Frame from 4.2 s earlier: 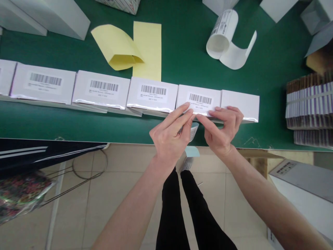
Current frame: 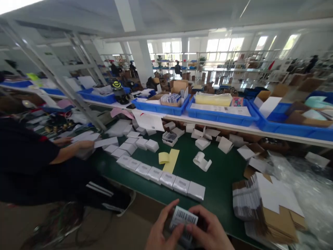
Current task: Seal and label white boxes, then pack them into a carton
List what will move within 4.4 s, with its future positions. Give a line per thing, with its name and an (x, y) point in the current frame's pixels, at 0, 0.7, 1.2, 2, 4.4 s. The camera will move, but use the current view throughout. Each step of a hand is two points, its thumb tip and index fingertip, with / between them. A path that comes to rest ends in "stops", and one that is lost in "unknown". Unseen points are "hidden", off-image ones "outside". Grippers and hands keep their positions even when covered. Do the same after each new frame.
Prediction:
light blue label backing strip: (183, 229) (185, 248) outside outside (175, 135)
barcode sticker: (185, 217) (186, 225) (199, 190) (199, 190) hidden
right hand: (187, 228)/(186, 219) (193, 222)/(194, 224) (202, 187)/(204, 187) (200, 188)/(201, 189) (196, 188)/(195, 179)

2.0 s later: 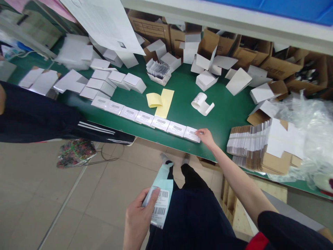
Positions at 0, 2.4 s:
light blue label backing strip: (161, 196) (160, 56)
left hand: (159, 190)/(157, 193) (173, 89)/(174, 80)
right hand: (195, 132)/(197, 133) (191, 133)/(190, 124)

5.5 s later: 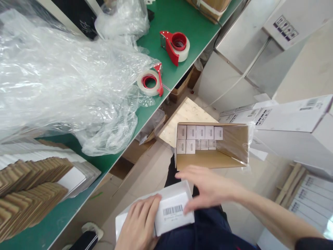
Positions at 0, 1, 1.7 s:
small white box: (174, 207) (203, 146) (206, 142)
small white box: (133, 221) (178, 204) (209, 176)
left hand: (149, 223)/(160, 199) (182, 209)/(180, 189) (232, 197)/(251, 194)
right hand: (184, 199)/(177, 172) (199, 143)/(204, 140) (209, 146)/(205, 151)

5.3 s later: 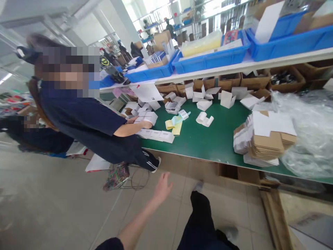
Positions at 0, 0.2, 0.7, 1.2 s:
small white box: (168, 137) (168, 137) (172, 143) (212, 205)
left hand: (173, 180)/(172, 173) (162, 146)/(161, 139) (166, 141)/(169, 135) (206, 195)/(214, 188)

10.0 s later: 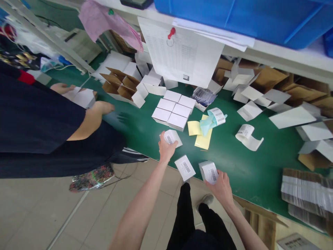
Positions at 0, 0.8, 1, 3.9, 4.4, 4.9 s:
small white box: (209, 172) (206, 169) (237, 195) hidden hidden hidden
small white box: (185, 167) (192, 171) (214, 191) hidden hidden hidden
small white box: (172, 139) (187, 174) (239, 209) hidden hidden hidden
left hand: (175, 144)/(163, 134) (190, 173)/(174, 163) (217, 198)/(201, 182) outside outside outside/(164, 237)
right hand: (208, 180)/(216, 170) (198, 172)/(210, 166) (228, 202)/(240, 196) unknown

